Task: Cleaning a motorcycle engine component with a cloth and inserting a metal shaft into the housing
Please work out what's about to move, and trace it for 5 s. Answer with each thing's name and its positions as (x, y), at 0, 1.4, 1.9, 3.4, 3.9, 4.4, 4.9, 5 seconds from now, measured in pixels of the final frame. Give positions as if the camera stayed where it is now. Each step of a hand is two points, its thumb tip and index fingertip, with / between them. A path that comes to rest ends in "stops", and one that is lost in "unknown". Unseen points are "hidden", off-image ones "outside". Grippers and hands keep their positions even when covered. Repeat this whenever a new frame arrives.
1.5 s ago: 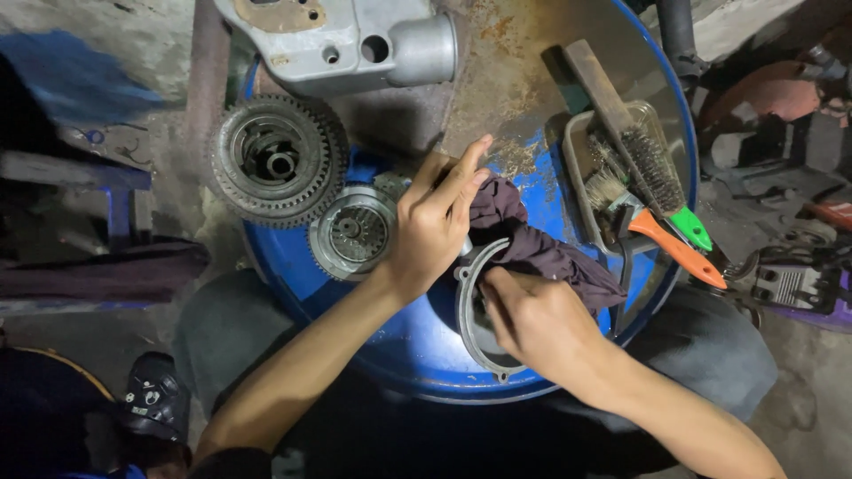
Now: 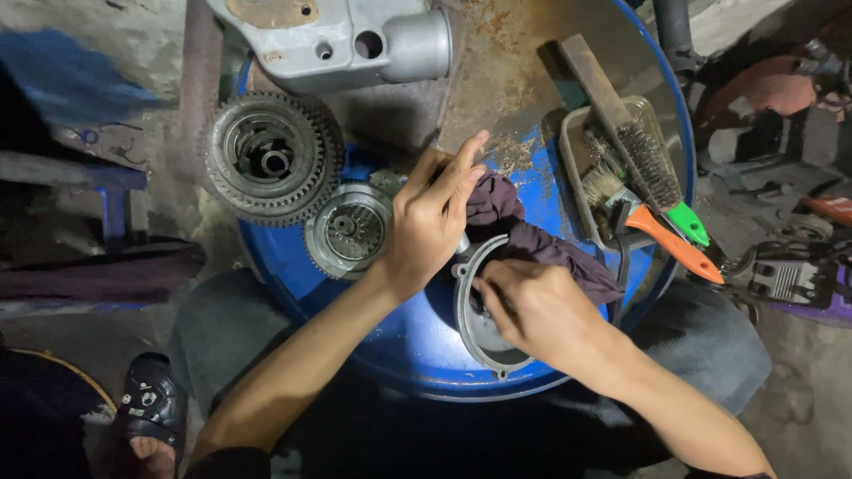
round aluminium housing with lever shaft: (485, 314) (484, 295) (471, 294) (465, 299) (484, 299) (489, 296) (488, 289) (486, 290)
long dark purple cloth: (559, 261) (552, 249) (549, 250) (546, 256) (534, 259) (550, 260) stops
thin metal cotter pin: hidden hidden hidden hidden (501, 325) (576, 225) (556, 236) (556, 236)
left hand: (478, 166)/(485, 133) (454, 151)/(453, 185) (455, 150)/(452, 188) (449, 155)/(452, 176) (451, 154)/(449, 186) (456, 161)/(454, 173) (446, 154)/(451, 182) (441, 151)/(446, 183)
right hand: (482, 289)/(489, 301) (508, 267)/(504, 271) (499, 271)/(501, 286) (484, 277)/(486, 292) (528, 301)/(528, 293) (595, 240)/(586, 220) (576, 248)/(571, 239) (575, 244)/(572, 239)

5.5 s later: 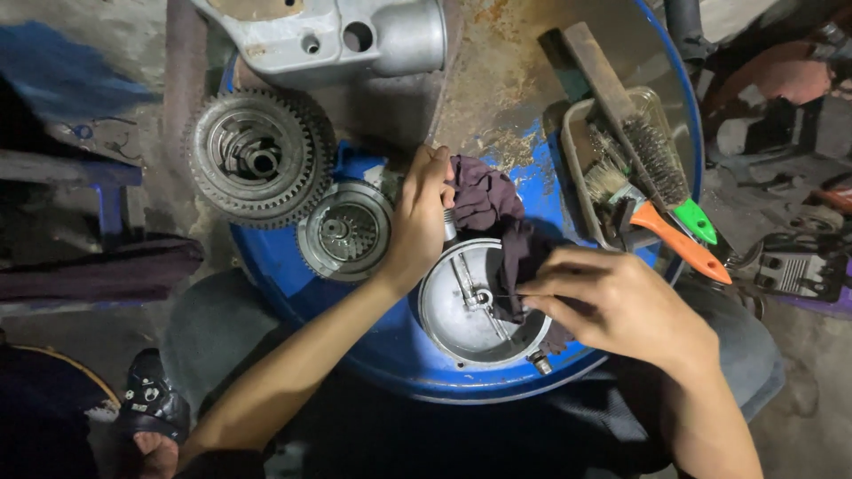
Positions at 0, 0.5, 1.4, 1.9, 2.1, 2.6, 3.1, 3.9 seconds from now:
long dark purple cloth: (535, 262) (535, 262) (547, 264) (561, 232) (585, 231) (565, 241) (599, 242) (563, 202)
thin metal cotter pin: (510, 295) (545, 282) (573, 241) hidden hidden hidden (700, 189) (506, 256)
left hand: (439, 155)/(444, 181) (437, 157)/(444, 181) (495, 262)/(505, 240) (505, 212)/(523, 188) (515, 232)/(534, 190) (569, 321)/(544, 176) (535, 267)/(500, 282) (507, 230)/(478, 256)
right hand: (526, 308)/(520, 298) (562, 299)/(556, 292) (597, 238)/(598, 245) (605, 221)/(653, 256) (674, 200)/(718, 251) (606, 208)/(647, 227) (644, 202)/(693, 225) (528, 270)/(527, 262)

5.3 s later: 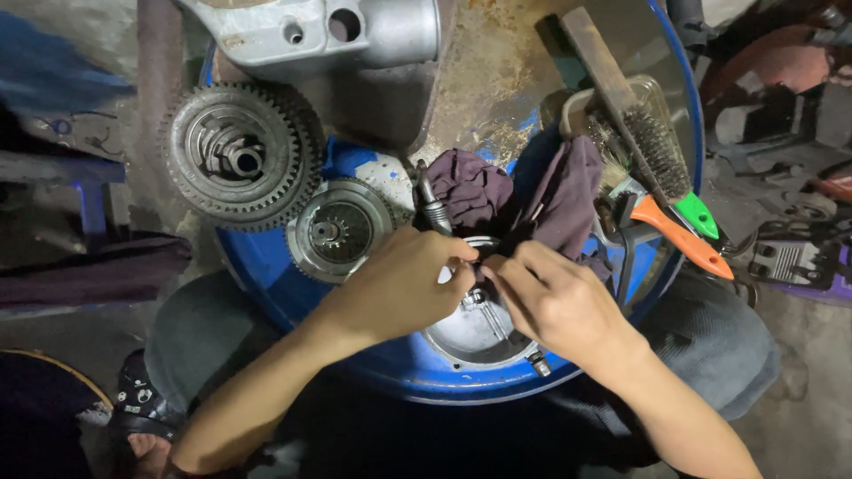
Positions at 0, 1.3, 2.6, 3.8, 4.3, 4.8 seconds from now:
round aluminium housing with lever shaft: (482, 317) (458, 313) (467, 307) stops
left hand: (467, 268)/(467, 280) (439, 229)/(425, 193) (437, 234)/(427, 199) stops
right hand: (497, 266)/(502, 281) (462, 263)/(465, 280) (489, 282)/(490, 291) (483, 269)/(491, 276) (477, 275)/(486, 282) (477, 265)/(492, 275)

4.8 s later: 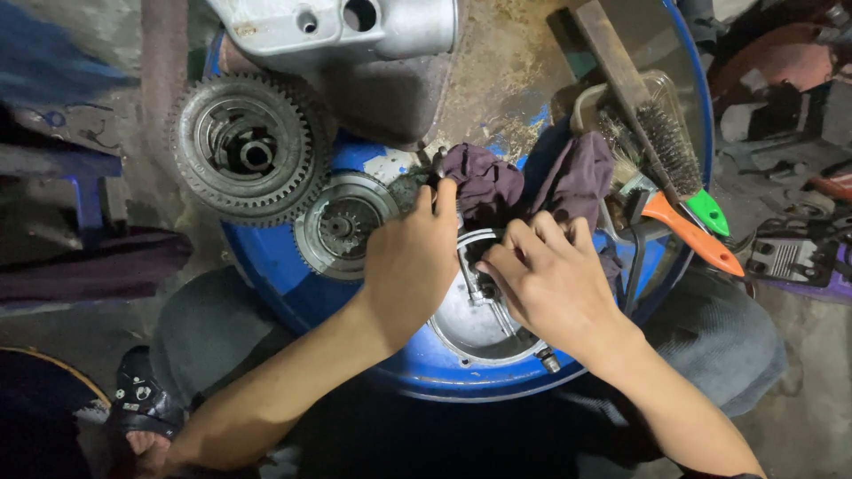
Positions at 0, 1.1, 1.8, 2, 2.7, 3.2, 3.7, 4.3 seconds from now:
left hand: (444, 231)/(445, 193) (441, 234)/(443, 195) (438, 236)/(445, 191) (437, 238)/(445, 190) (436, 236)/(447, 191) (440, 236)/(445, 191) (426, 225)/(447, 207) (456, 220)/(451, 199)
right hand: (491, 259)/(505, 270) (487, 267)/(502, 269) (490, 277)/(500, 277) (475, 274)/(488, 280) (486, 273)/(494, 277) (486, 251)/(493, 259) (543, 274)/(528, 257) (515, 294)/(519, 280)

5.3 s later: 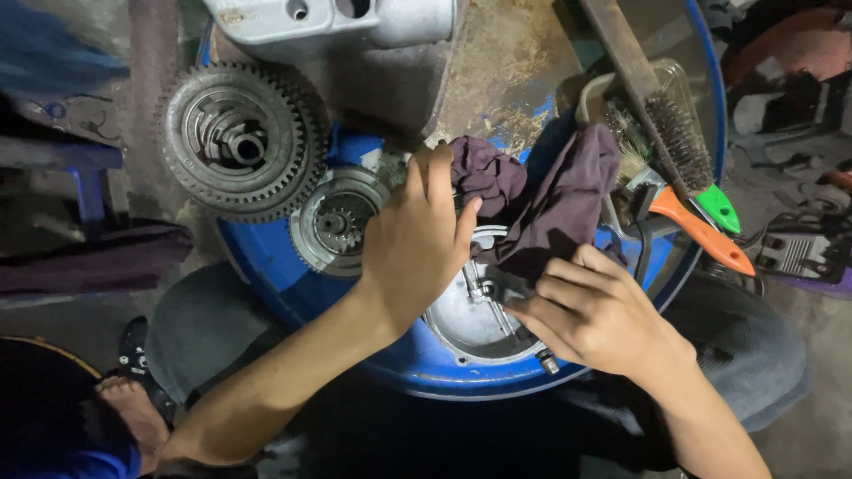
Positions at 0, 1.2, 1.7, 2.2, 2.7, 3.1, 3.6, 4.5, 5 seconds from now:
round aluminium housing with lever shaft: (487, 298) (491, 297) (489, 297) (510, 307) stops
left hand: (476, 201)/(449, 155) (478, 204)/(451, 156) (477, 205)/(452, 154) (504, 279)/(507, 279) (519, 325)/(509, 315) (502, 306)/(488, 316) (498, 305)/(492, 319) (504, 314)/(488, 321) (519, 293)/(509, 296)
right hand: (504, 306)/(542, 315) (517, 328)/(518, 319) (513, 316)/(513, 306) (536, 285)/(556, 279) (541, 270)/(549, 262) stops

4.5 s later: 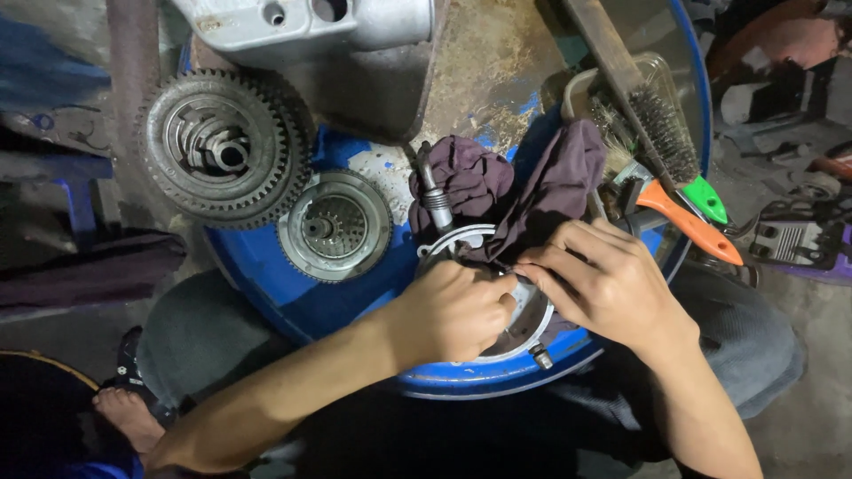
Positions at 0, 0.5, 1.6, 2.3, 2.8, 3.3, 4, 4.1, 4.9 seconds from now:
round aluminium housing with lever shaft: (498, 306) (498, 306) (498, 306) (498, 306) (498, 306) (498, 306) (498, 306) (498, 306) (480, 340)
left hand: (494, 313)/(478, 321) (506, 292)/(496, 295) (489, 310)/(489, 273) (487, 299)/(488, 271) (475, 290)/(489, 274) (460, 232)/(468, 240) (457, 238)/(462, 226) (456, 239)/(460, 222) (450, 181)/(438, 144)
right hand: (523, 267)/(530, 259) (524, 267)/(537, 260) (521, 264)/(528, 254) (522, 265)/(536, 273) (516, 260)/(540, 269) (484, 268)/(493, 270) (487, 256)/(498, 270) (487, 251)/(499, 268) (483, 263)/(500, 278)

